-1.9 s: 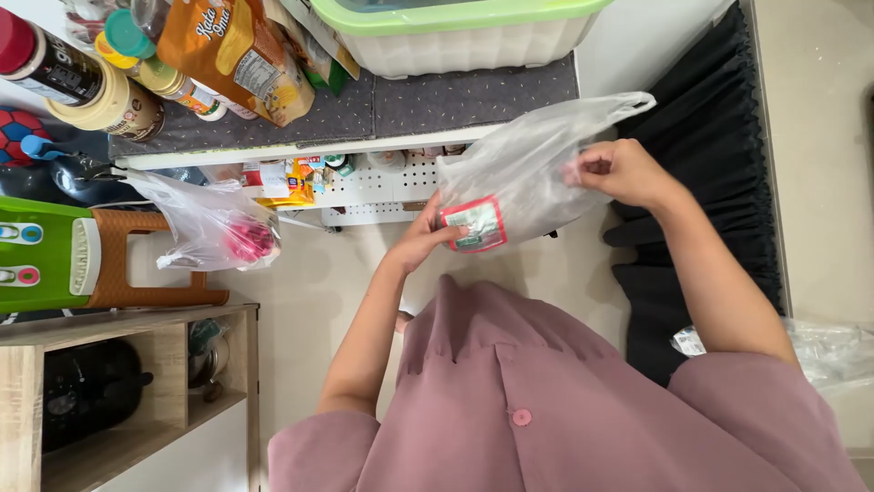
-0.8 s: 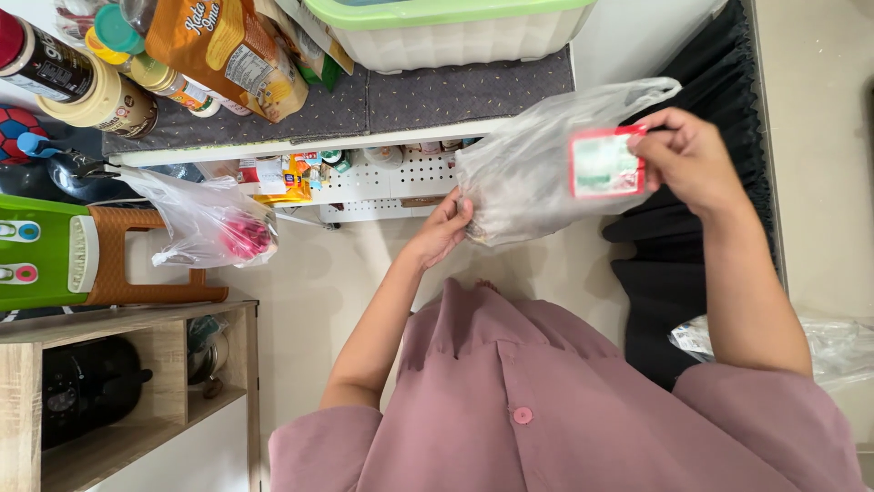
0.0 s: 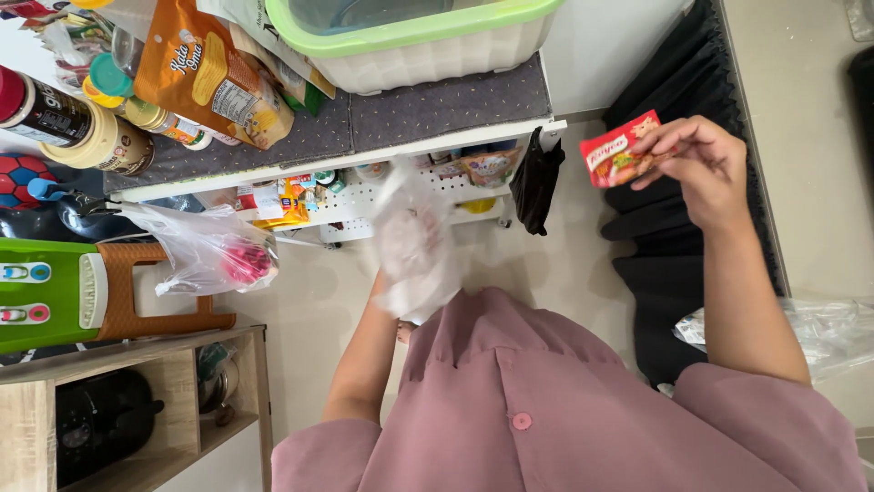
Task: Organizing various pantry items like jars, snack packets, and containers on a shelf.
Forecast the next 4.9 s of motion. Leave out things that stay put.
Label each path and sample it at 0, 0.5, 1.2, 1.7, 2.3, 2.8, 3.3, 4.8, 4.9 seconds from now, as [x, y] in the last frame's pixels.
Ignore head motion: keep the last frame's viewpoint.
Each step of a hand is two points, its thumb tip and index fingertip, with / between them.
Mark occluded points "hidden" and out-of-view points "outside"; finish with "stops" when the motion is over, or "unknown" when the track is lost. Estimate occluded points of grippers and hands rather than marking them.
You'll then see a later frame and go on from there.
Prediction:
translucent white plastic bag: [414, 243] [366, 241] [513, 262] [539, 238] [458, 234] [474, 250] [483, 255] [485, 212] [476, 205]
red Royco seasoning sachet: [621, 149] [617, 146] [624, 152] [615, 154] [619, 151] [600, 169] [602, 173] [598, 155] [602, 163]
small black plastic bag: [537, 182] [537, 182] [537, 182] [537, 182] [537, 182] [548, 144] [570, 129] [558, 146] [558, 146]
left hand: [421, 222]/[416, 226] [429, 214]/[426, 233] [511, 168]/[509, 169] [511, 158]/[512, 155] [493, 159]/[498, 158] [498, 160]/[506, 155] [515, 170]/[523, 155] [477, 156]/[475, 155] [474, 161]/[472, 161]
right hand: [660, 162]/[660, 153] [630, 148]/[646, 122] [645, 133]/[641, 135] [603, 141]/[620, 120] [619, 109]/[601, 112] [581, 121]/[584, 116] [586, 123]/[584, 116] [612, 105]/[595, 116] [613, 126]/[595, 132]

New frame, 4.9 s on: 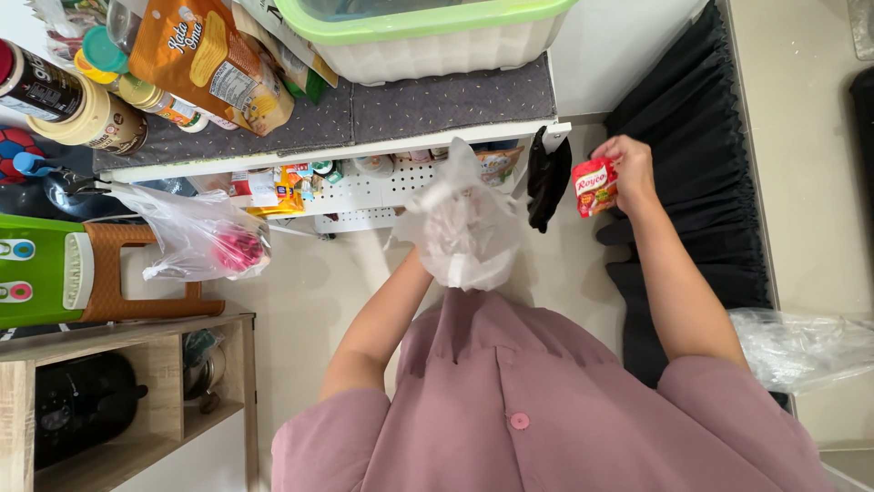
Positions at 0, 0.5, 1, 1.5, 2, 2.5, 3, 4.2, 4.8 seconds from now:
translucent white plastic bag: [464, 223] [490, 192] [517, 180] [526, 185] [518, 199] [529, 212] [505, 243] [464, 224] [534, 234]
red Royco seasoning sachet: [594, 186] [601, 170] [550, 160] [528, 171] [521, 206] hidden hidden hidden hidden
small black plastic bag: [548, 178] [548, 178] [548, 178] [548, 178] [548, 178] [548, 178] [548, 178] [568, 190] [568, 263]
left hand: [465, 178]/[462, 179] [435, 200]/[432, 206] [443, 196]/[448, 193] [466, 226]/[458, 189] [448, 236]/[443, 204] [510, 217]/[495, 172] [537, 226]/[528, 212] [485, 252]/[482, 222] [535, 214]/[531, 207]
right hand: [607, 150]/[588, 154] [636, 160]/[640, 161] [577, 169]/[576, 152] [569, 152]/[570, 166] [601, 236]/[584, 225] [525, 228]/[512, 218] [538, 218]/[527, 206] [616, 135]/[597, 142] [532, 221]/[535, 220]

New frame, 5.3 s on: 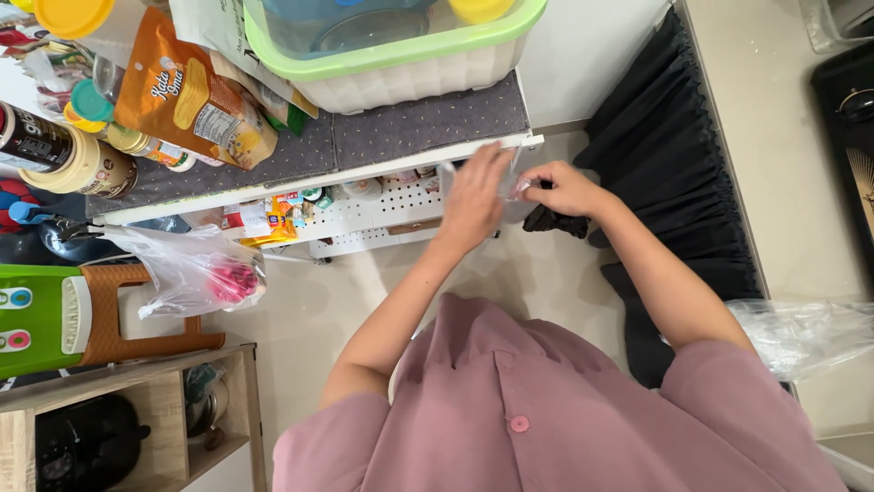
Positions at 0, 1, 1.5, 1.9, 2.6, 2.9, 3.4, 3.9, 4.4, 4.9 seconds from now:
translucent white plastic bag: [508, 194] [515, 208] [514, 217] [519, 212] [517, 211] [513, 207] [501, 170] [493, 194] [484, 205] [491, 205]
small black plastic bag: [556, 219] [563, 191] [556, 196] [556, 174] [546, 182] [544, 186] stops
left hand: [496, 196]/[511, 150] [543, 175]/[541, 162] [542, 165]/[538, 157] [535, 148]/[540, 151] [525, 164]/[522, 161] [531, 160]/[535, 165] [532, 179]/[533, 178] [493, 193]/[510, 166] [503, 169]/[510, 160] [529, 144]/[519, 138]
right hand: [519, 196]/[515, 197] [573, 131]/[566, 128] [566, 155]/[550, 138] [547, 127]/[541, 115] [542, 122]/[536, 119] [550, 159]/[546, 123] [534, 144]/[544, 137] [547, 147]/[543, 136] [556, 135]/[562, 117] [527, 130]/[526, 102]

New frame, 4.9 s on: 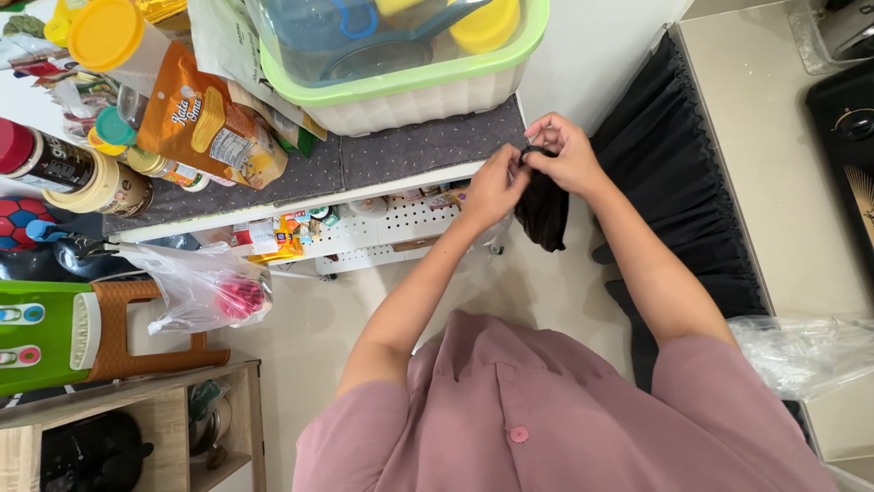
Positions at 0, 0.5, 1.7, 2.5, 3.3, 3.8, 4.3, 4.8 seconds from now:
translucent white plastic bag: [494, 230] [491, 230] [453, 213] stops
small black plastic bag: [542, 208] [540, 200] [521, 226] stops
orange Kata Oma snack pouch: [210, 126] [210, 126] [210, 126] [238, 115] [245, 185] [269, 166] [237, 155] [278, 129]
left hand: [531, 171]/[521, 165] [516, 167]/[509, 171] [313, 203]/[301, 195] [239, 220]/[244, 198] [189, 187]/[195, 162] [164, 173]/[181, 163] [146, 168]/[125, 121] [60, 106]/[67, 82]
right hand: [529, 157]/[527, 130] [525, 149]/[517, 139] [427, 165]/[431, 175] [253, 158]/[265, 167] [297, 182]/[292, 187] [342, 171]/[338, 182] [322, 161]/[320, 165] [294, 164]/[307, 162]

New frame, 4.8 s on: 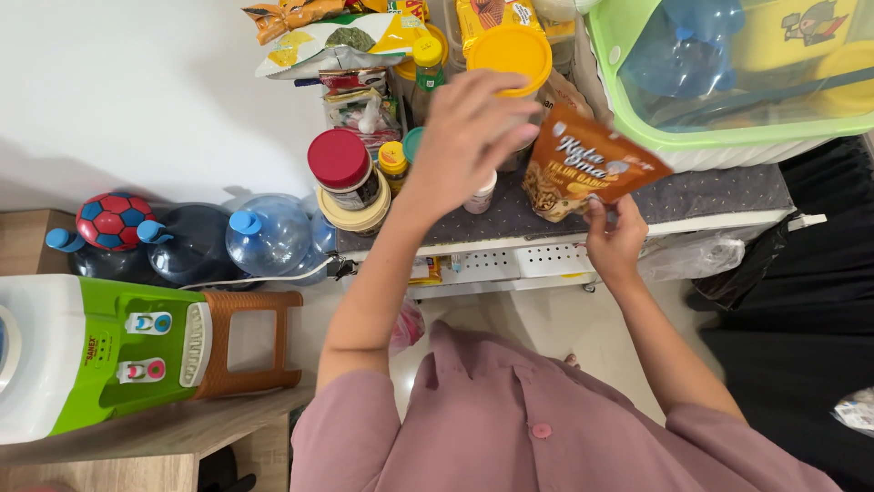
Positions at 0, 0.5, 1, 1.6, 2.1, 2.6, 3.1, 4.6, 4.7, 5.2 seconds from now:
orange Kata Oma snack pouch: [584, 164] [558, 161] stops
dark jar with red lid: [343, 168] [343, 168] [343, 168] [339, 166] [312, 210] [384, 254] [413, 228] [406, 227] stops
small jar with green lid: [415, 144] [415, 144] [415, 144] [414, 158] [440, 231] [448, 283] [480, 259] [442, 214] [440, 214] [434, 203]
wide jar with cream lid: [356, 209] [356, 209] [356, 209] [356, 209] [356, 209] [356, 209] [356, 209] [344, 207] [347, 208] [328, 207]
left hand: [532, 133]/[539, 110] [448, 222]/[450, 212] [436, 229]/[430, 219] [359, 181]/[286, 146] [355, 221]/[242, 201] [417, 266]/[338, 235] [438, 236]/[382, 216] [380, 233]/[298, 167] [387, 235]/[306, 161] [340, 179]/[342, 172]
right hand: [596, 199]/[599, 198] [562, 207]/[573, 214] [452, 198]/[457, 191] [428, 170]/[396, 126] [440, 255]/[425, 212] [459, 304]/[434, 272] [484, 284]/[470, 240] [440, 236]/[428, 189] [438, 237]/[425, 190] [433, 228]/[421, 182]

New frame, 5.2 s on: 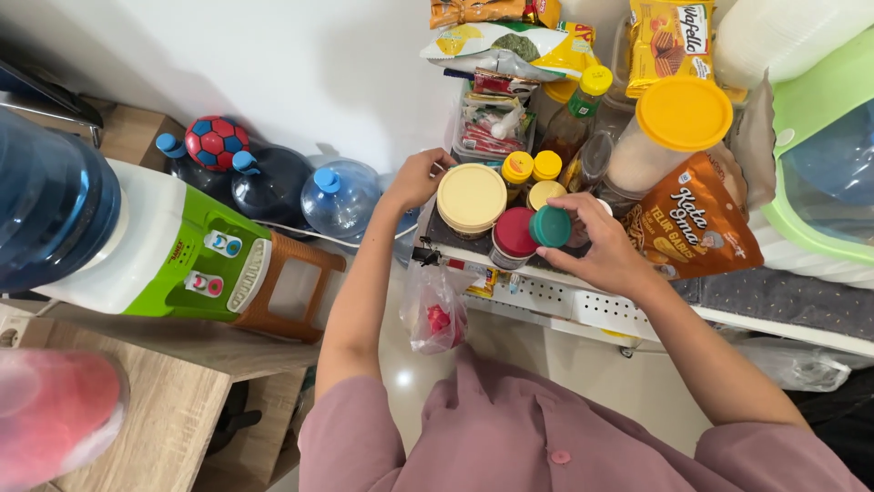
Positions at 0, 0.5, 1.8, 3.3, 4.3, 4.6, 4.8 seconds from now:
dark jar with red lid: [515, 238] [515, 238] [515, 238] [501, 244] [469, 166] [471, 157] [469, 155]
small jar with green lid: [553, 227] [518, 212] [467, 181] [548, 183] [545, 199] stops
flat teal-edged packet: hidden [452, 152] [384, 165] [389, 175] [391, 142] [387, 104] [420, 61]
left hand: [451, 172]/[455, 166] [423, 150]/[417, 149] [344, 182]/[345, 180] [352, 191]/[350, 191] [352, 166]/[348, 166] [344, 125]/[343, 127] [369, 86]/[368, 78]
right hand: [543, 251]/[549, 203] [509, 233]/[513, 184] [462, 204]/[456, 160] [502, 261]/[509, 212] [468, 192]/[464, 122] [460, 177]/[461, 108] [486, 18]/[480, 85]

